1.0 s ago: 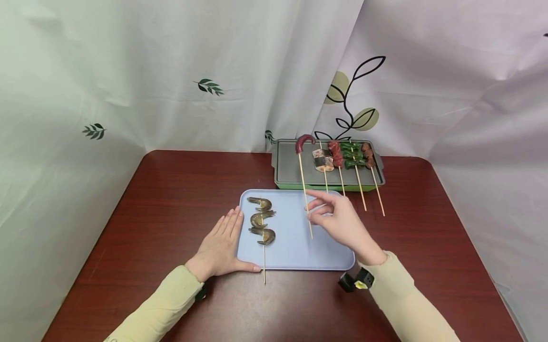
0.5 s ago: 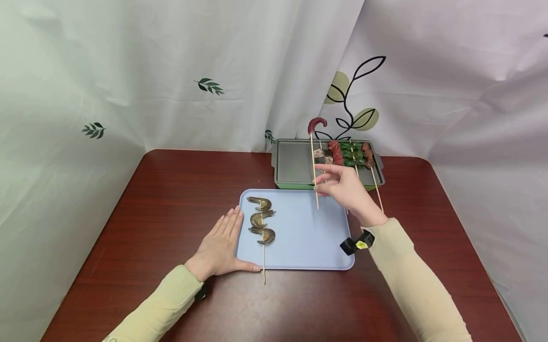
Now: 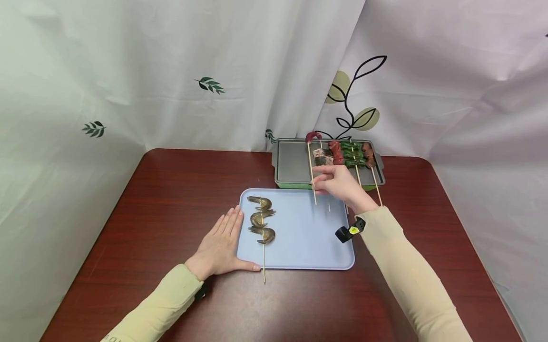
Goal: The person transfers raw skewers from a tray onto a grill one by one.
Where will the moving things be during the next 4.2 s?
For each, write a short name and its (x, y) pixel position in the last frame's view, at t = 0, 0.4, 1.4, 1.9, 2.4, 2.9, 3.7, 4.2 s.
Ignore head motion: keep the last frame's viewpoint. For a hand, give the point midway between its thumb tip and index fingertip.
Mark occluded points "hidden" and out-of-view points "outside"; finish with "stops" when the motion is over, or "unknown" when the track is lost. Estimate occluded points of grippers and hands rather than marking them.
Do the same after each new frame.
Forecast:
right hand: (310, 177) (308, 180) (310, 177) (305, 184) (298, 202) (287, 223) (272, 248) (264, 254)

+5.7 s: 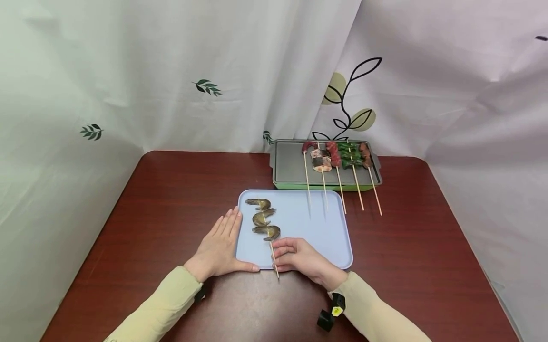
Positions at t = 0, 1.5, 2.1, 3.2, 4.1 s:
shrimp skewer: (266, 226) (268, 216) (276, 187) (291, 166) (290, 166)
right hand: (268, 258) (271, 250) (279, 222) (288, 187) (288, 189)

